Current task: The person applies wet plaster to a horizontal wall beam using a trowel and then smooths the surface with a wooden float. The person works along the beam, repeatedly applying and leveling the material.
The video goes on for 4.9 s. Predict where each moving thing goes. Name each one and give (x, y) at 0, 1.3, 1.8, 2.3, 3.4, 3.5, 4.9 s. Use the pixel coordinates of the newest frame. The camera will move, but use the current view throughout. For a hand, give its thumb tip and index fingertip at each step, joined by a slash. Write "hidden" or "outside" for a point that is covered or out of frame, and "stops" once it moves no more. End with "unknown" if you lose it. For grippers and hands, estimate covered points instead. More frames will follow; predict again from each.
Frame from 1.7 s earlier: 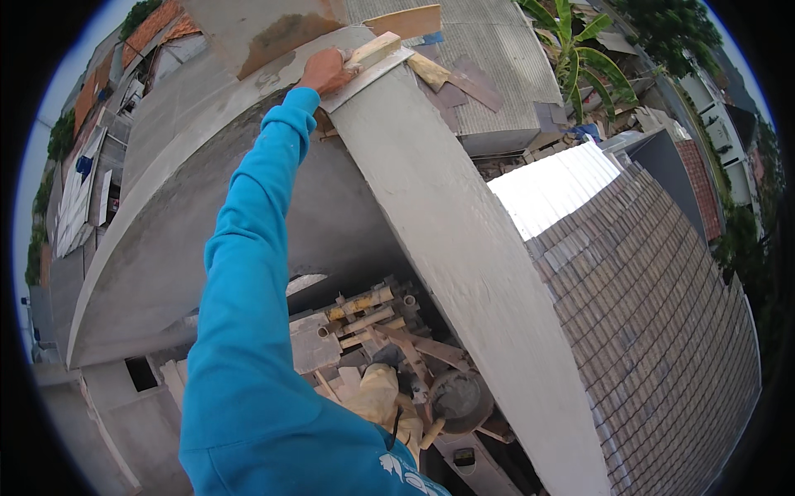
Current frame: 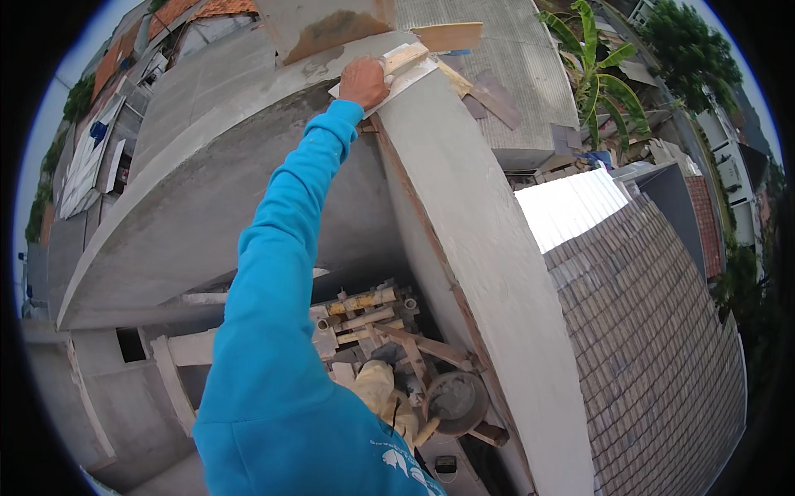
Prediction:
plastering float with wooden handle: (393, 72) (354, 43) (378, 35) (422, 95) (504, 266) (523, 294) (556, 431)
left hand: (389, 78)/(378, 63) (352, 47)/(342, 38) (374, 38)/(368, 24) (415, 95)/(411, 75) (503, 293)/(503, 259) (511, 311)/(514, 278) (541, 436)/(557, 415)

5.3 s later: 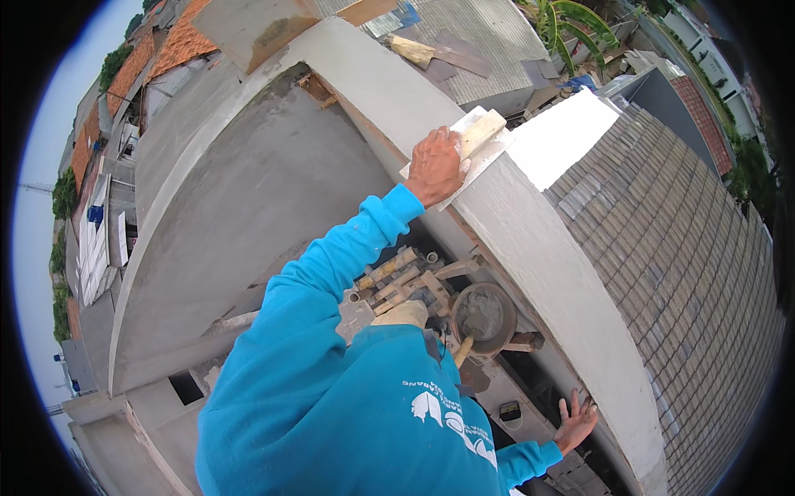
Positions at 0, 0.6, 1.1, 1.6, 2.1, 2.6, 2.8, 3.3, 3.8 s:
plastering float with wooden handle: (465, 149) (331, 59) (438, 142) (580, 301) (591, 353) (591, 353) (593, 352) (626, 419) (591, 307)
left hand: (465, 165)/(456, 139) (335, 64)/(321, 56) (440, 149)/(426, 126) (570, 317)/(573, 286) (574, 343)/(566, 320) (482, 262)/(492, 249) (478, 265)/(493, 244) (474, 262)/(490, 247) (475, 262)/(489, 238)
right hand: (597, 408)/(592, 397) (597, 411)/(593, 400) (593, 411)/(593, 399) (585, 409)/(590, 398) (584, 406)/(586, 396) (587, 373)/(604, 383) (579, 349)/(611, 362) (613, 416)/(629, 424) (573, 317)/(603, 309)

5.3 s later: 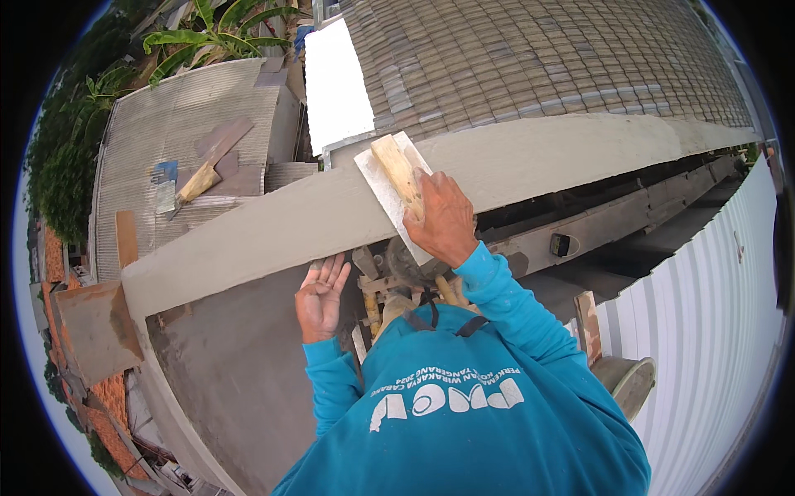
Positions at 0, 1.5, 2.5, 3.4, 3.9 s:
plastering float with wooden handle: (402, 188) (514, 144) (657, 138) (574, 144) (580, 155)
left hand: (326, 288)/(323, 253) (315, 286)/(316, 253) (313, 284)/(311, 254) stops
right hand: (416, 212)/(424, 172) (511, 167)/(524, 138) (656, 148)/(664, 136) (572, 162)/(586, 139) (620, 280)/(632, 275)

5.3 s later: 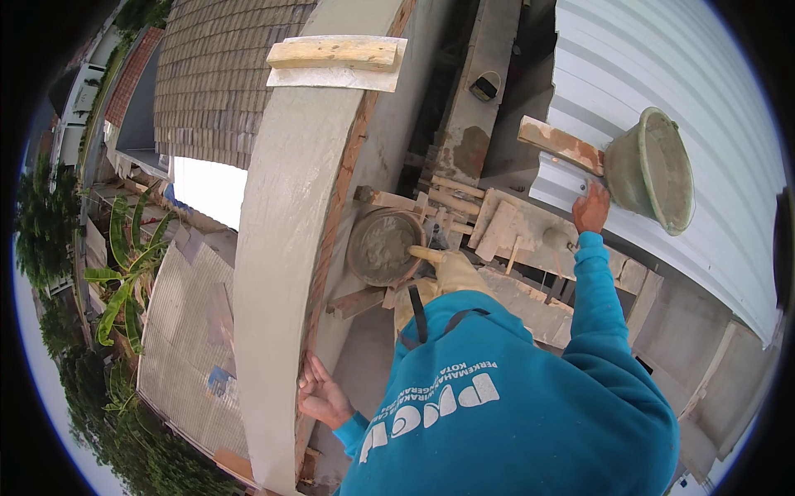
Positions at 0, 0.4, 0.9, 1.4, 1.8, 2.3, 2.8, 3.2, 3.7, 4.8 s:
plastering float with wooden handle: (334, 60) (334, 60) (334, 60) (334, 60) (334, 60) (334, 60) hidden hidden hidden (344, 21)
left hand: (310, 381)/(298, 366) (311, 382)/(298, 362) (314, 382)/(300, 361) (331, 376)/(315, 361) (353, 341)/(340, 341) (339, 308)/(334, 307) (344, 305)/(342, 307) (343, 308)/(334, 308) (341, 309)/(331, 309) (340, 297)/(328, 302)
right hand: (583, 199)/(589, 180) (587, 196)/(592, 175) (515, 199)/(513, 178) (372, 208)/(381, 187) (372, 205)/(375, 194) (369, 204)/(372, 194) (375, 203)/(382, 191) (379, 204)/(385, 185) (378, 200)/(383, 183) (347, 14)/outside

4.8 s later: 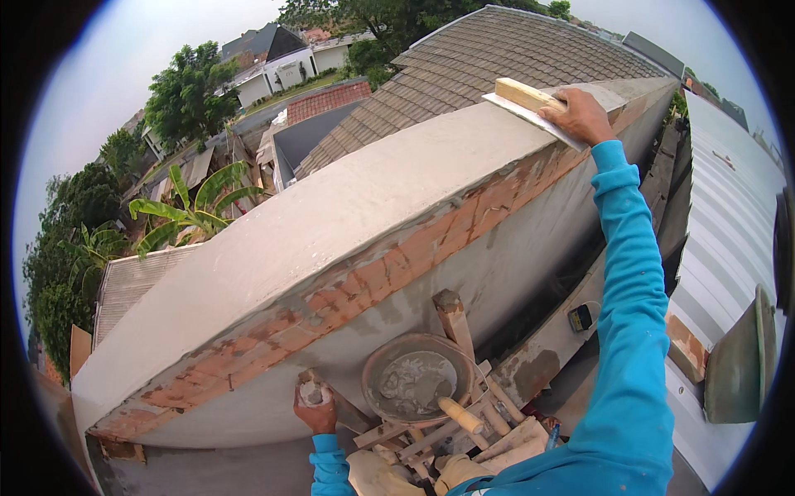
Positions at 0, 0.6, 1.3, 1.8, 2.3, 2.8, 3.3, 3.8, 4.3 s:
plastering float with wooden handle: (542, 109) (533, 112) (512, 101) (555, 177) (604, 184) (609, 143) (583, 273) (660, 277) (648, 213)
left hand: (325, 386)/(310, 379) (329, 387)/(310, 379) (332, 379)/(315, 378) (326, 378)/(311, 376) (324, 378)/(309, 374) (326, 378)/(308, 375) (319, 380)/(307, 375) (310, 378)/(300, 374) (321, 379)/(307, 373)
right hand: (543, 113)/(555, 100) (535, 111)/(549, 105) (527, 110)/(537, 85) (564, 191)/(576, 159) (626, 191)/(613, 177) (630, 163)/(614, 147) (595, 290)/(589, 272) (671, 314)/(661, 290) (671, 244)/(657, 222)

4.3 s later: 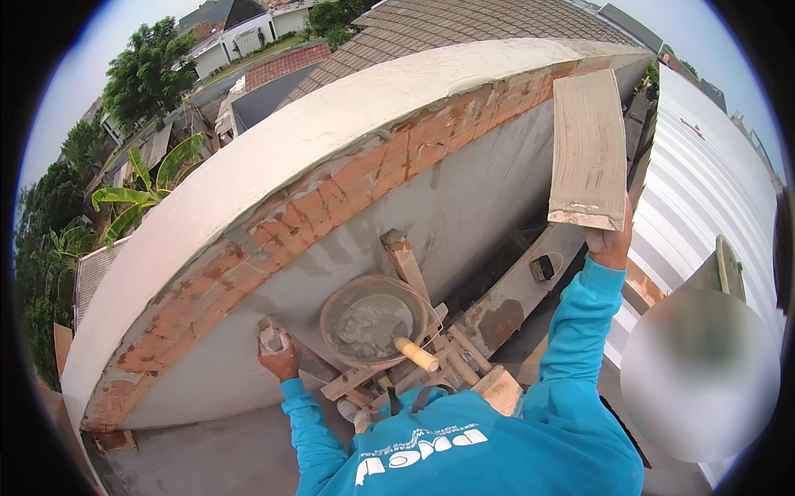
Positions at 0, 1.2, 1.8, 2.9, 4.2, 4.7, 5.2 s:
plastering float with wooden handle: (588, 149) (511, 45) (502, 48) (446, 27) (396, 18) (495, 37) (515, 44)
left hand: (284, 331)/(270, 327) (289, 340)/(265, 335) (290, 347)/(269, 344) (290, 343)/(271, 338) (291, 332)/(274, 329) (291, 331)/(274, 328) (298, 323)/(279, 323)
right hand: (616, 182)/(601, 161) (521, 49)/(521, 36) (511, 49)/(510, 37) (465, 27)/(462, 11) (411, 15)/outside (500, 37)/(502, 25) (519, 39)/(519, 27)

